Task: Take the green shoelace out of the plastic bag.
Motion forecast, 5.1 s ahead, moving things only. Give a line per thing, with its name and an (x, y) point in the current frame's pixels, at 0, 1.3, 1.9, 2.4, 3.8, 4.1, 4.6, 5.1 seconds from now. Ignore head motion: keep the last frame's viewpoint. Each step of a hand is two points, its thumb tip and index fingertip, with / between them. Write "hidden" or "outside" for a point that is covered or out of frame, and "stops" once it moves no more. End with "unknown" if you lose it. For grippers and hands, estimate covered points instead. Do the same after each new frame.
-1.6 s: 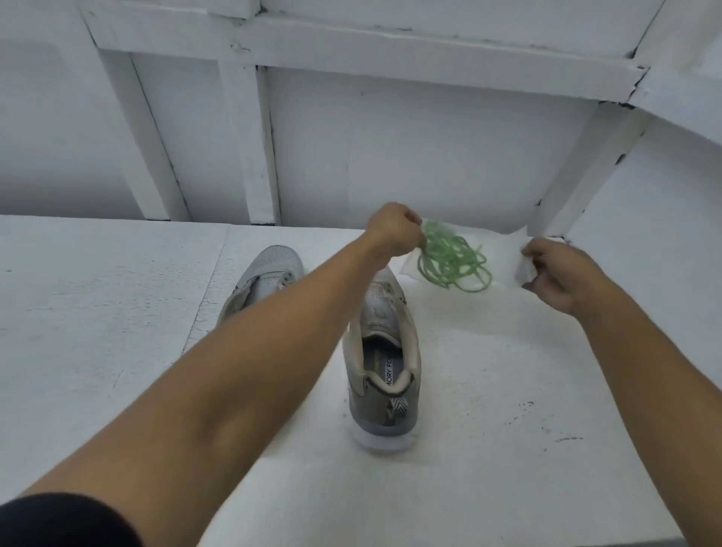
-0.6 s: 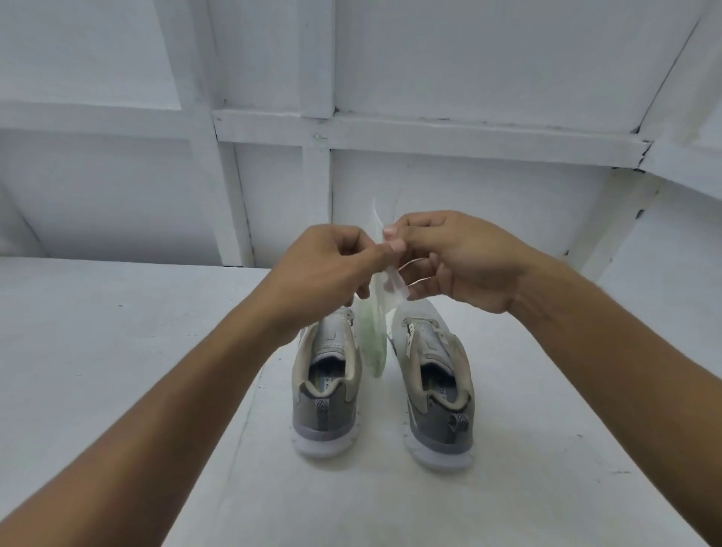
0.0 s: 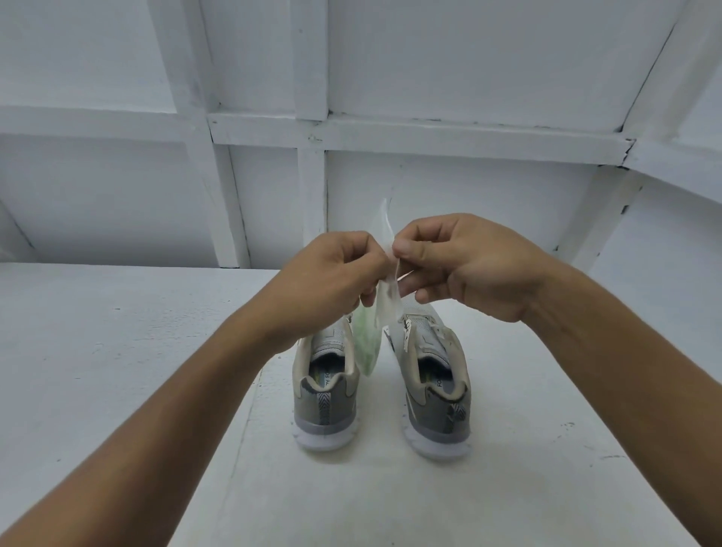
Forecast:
clear plastic bag: (378, 295) (402, 295) (384, 300) (458, 323) (416, 321) (423, 326) (426, 329) (430, 339)
green shoelace: (365, 336) (399, 335) (367, 326) hidden (388, 318) (393, 326) (401, 327) (402, 340)
green shoelace: (367, 347) (402, 346) (365, 337) hidden (394, 333) (399, 342) (406, 342) (407, 356)
left hand: (392, 257)/(385, 285) (391, 261)/(381, 261) (391, 217)/(387, 216) (460, 215)/(449, 220) (362, 245)/(381, 267) (372, 250)/(383, 280) (382, 256)/(387, 291) (389, 266)/(383, 303)
right hand: (390, 250)/(387, 262) (421, 261)/(428, 281) (440, 257)/(423, 272) (466, 295)/(435, 305) (429, 333)/(420, 326) (430, 323)/(409, 312) (426, 323)/(427, 341) (419, 343)/(390, 317)

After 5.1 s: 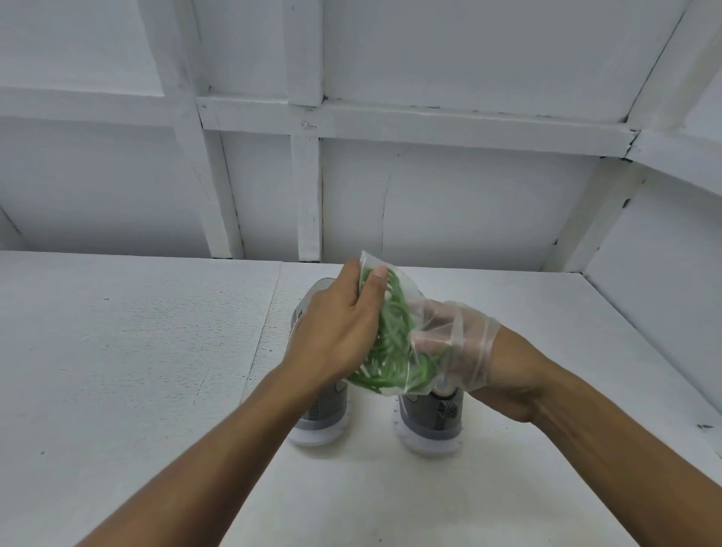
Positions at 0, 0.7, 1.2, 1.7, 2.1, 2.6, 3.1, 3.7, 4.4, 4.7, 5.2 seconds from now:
clear plastic bag: (420, 336) (420, 342) (425, 350) (424, 340) (414, 303) (384, 279) (381, 271) (386, 281) (385, 286) (388, 286) (383, 276)
green shoelace: (391, 336) (391, 341) (400, 351) (402, 337) (408, 307) (480, 271) (567, 264) (510, 364) (514, 381) stops
green shoelace: (396, 353) (396, 359) (400, 374) (405, 351) (410, 318) (488, 274) (572, 270) (514, 371) (520, 388) stops
left hand: (379, 259)/(373, 297) (378, 263)/(376, 304) (393, 278)/(379, 312) (373, 268)/(371, 304) (342, 237)/(370, 245) (306, 237)/(335, 242) (306, 234)/(332, 235) (311, 242)/(338, 244) (308, 249)/(337, 248) (310, 248)/(338, 247) (297, 237)/(308, 257)
right hand: (408, 340)/(378, 312) (408, 342)/(400, 325) (401, 358)/(399, 348) (403, 337)/(405, 335) (433, 310)/(425, 318) (490, 277)/(480, 252) (570, 276)/(557, 257) (518, 367)/(514, 360) (525, 332)/(539, 325) (482, 282)/(448, 294) (466, 309)/(470, 297)

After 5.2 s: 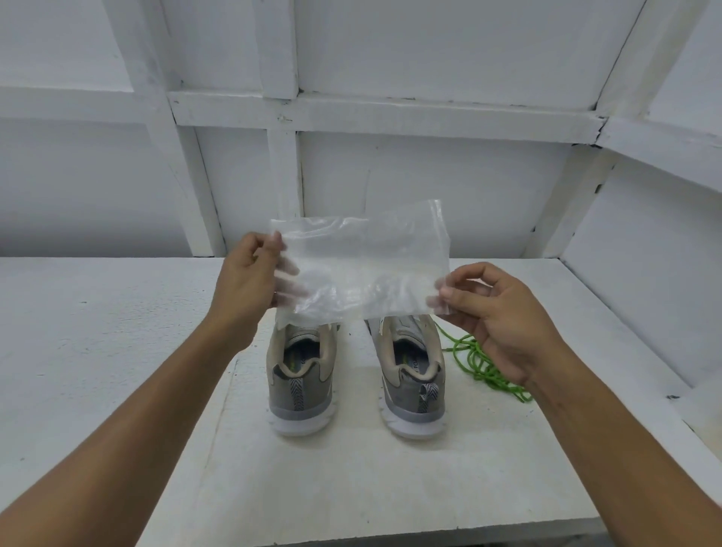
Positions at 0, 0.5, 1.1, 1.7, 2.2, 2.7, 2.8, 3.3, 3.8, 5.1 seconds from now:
clear plastic bag: (361, 265) (358, 271) (375, 258) (367, 269) (363, 262) (362, 273) (359, 278) (373, 269) (399, 211) (473, 285)
left hand: (274, 229)/(286, 249) (262, 221)/(275, 238) (363, 207)/(342, 219) (332, 208)/(327, 227) (354, 205)/(342, 160) (367, 243)/(370, 207) (354, 241)/(360, 200) (347, 228)/(350, 187) (346, 179)/(314, 164) (435, 290)/(430, 284)
right hand: (442, 294)/(446, 282) (437, 251)/(439, 270) (389, 241)/(390, 252) (414, 219)/(408, 230) (417, 217)/(418, 226) (409, 220)/(416, 232) (413, 224)/(420, 237) (435, 235)/(438, 243) (467, 174)/(462, 181) (509, 297)/(513, 291)

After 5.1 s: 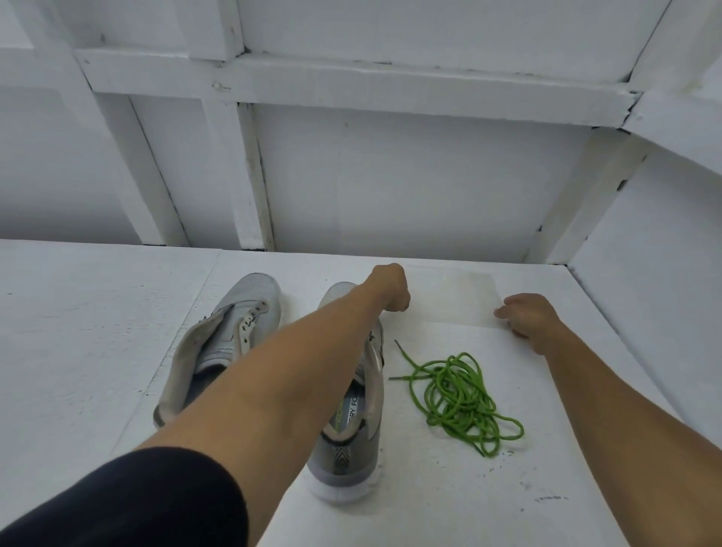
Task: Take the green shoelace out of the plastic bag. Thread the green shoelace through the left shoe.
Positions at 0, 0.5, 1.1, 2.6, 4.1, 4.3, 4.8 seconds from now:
clear plastic bag: (451, 297) (428, 304) stops
green shoelace: (458, 397) (458, 397) (458, 397) (447, 301) (350, 171) (303, 201) (288, 299)
left hand: (402, 302)/(398, 293) (411, 294)/(413, 288) (359, 308)/(374, 297) (444, 269)/(441, 263) (266, 153)/(269, 156) (252, 227)/(253, 228) (245, 295)/(255, 285)
right hand: (494, 313)/(501, 306) (494, 306)/(491, 304) (465, 375)/(471, 346) (569, 422)/(538, 421) (361, 105)/(348, 147) (273, 129)/(269, 167) (262, 209)/(260, 245)

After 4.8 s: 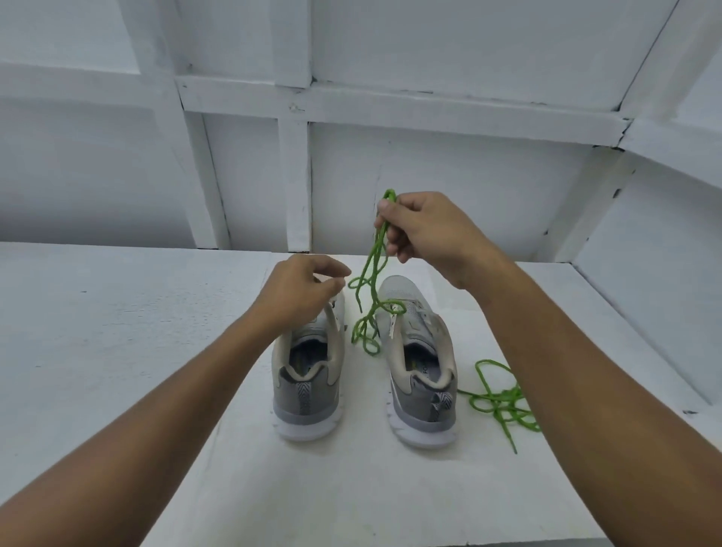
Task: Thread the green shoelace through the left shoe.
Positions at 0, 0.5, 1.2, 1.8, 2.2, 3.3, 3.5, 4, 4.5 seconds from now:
green shoelace: (373, 282) (376, 277) (357, 321) (359, 325) (358, 325) (364, 331) (365, 333) (370, 339) (370, 342)
gray sneaker: (416, 356) (416, 356) (416, 356) (418, 357) (434, 353) (403, 318) stops
left hand: (346, 276)/(350, 269) (332, 289)/(342, 290) (315, 251)/(318, 255) (326, 267)/(332, 271) (320, 272)/(328, 276) (319, 287)/(320, 287) (323, 295)/(322, 294) (324, 299)/(326, 293) (326, 301)/(326, 297)
right hand: (380, 202)/(378, 230) (391, 197)/(388, 222) (404, 287)/(413, 290) (438, 324)/(417, 319) (454, 320)/(436, 321) (362, 281)/(354, 285) (355, 286)/(345, 287) (349, 292)/(339, 286) (341, 288)/(338, 297)

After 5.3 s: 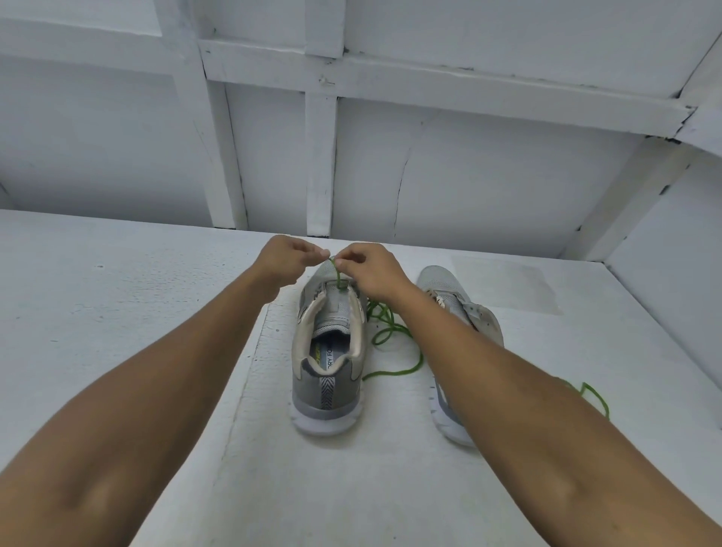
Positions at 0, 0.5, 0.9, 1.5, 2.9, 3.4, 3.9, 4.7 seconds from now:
green shoelace: (384, 325) (384, 326) (384, 325) (380, 331) (322, 281) (325, 282) (331, 282) (346, 281)
left hand: (332, 250)/(327, 256) (328, 281)/(317, 290) (315, 281)/(315, 289) (314, 281)/(313, 290) (171, 175)/(171, 166) (202, 200)/(191, 198) (280, 256)/(277, 251) (326, 279)/(310, 282)
right hand: (336, 261)/(334, 264) (342, 280)/(339, 283) (338, 289)/(335, 290) (333, 290)/(331, 288) (358, 304)/(356, 315) (362, 301)/(359, 312) (366, 301)/(364, 309) (348, 285)/(359, 295)

